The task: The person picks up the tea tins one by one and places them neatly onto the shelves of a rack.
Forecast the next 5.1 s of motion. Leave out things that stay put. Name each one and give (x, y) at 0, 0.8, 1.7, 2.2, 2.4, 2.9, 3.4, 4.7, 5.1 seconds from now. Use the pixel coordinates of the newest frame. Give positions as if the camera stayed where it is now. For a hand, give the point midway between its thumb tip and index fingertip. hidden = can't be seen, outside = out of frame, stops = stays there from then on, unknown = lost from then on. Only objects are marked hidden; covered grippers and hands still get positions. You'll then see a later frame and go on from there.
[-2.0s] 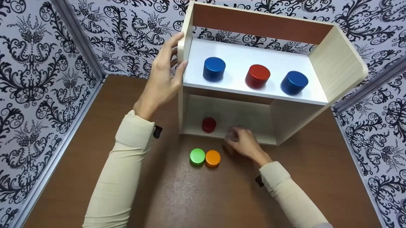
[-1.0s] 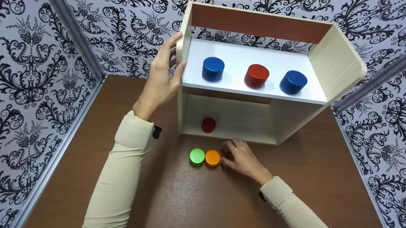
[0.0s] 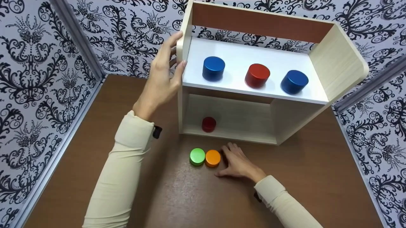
orange tea tin: (213, 158) (213, 158) (213, 158) (214, 156) (218, 150) (227, 135) (231, 128) stops
right hand: (219, 162) (212, 161) (211, 160) (212, 159) (216, 154) (224, 138) (228, 130) stops

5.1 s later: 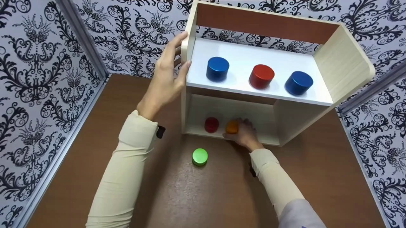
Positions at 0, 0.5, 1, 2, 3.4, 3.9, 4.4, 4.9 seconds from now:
right hand: (231, 129) (234, 130) (237, 129) (230, 143) (209, 163) (206, 161) (199, 161) (199, 160)

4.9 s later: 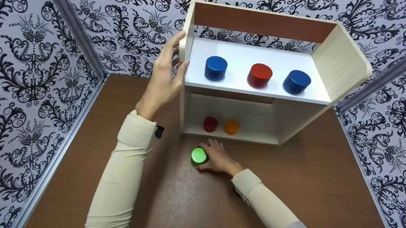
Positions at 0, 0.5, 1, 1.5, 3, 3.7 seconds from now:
green tea tin: (199, 156) (200, 157) (208, 157) (229, 152) (253, 130) (252, 129)
right hand: (198, 159) (198, 159) (206, 160) (226, 155) (252, 134) (251, 133)

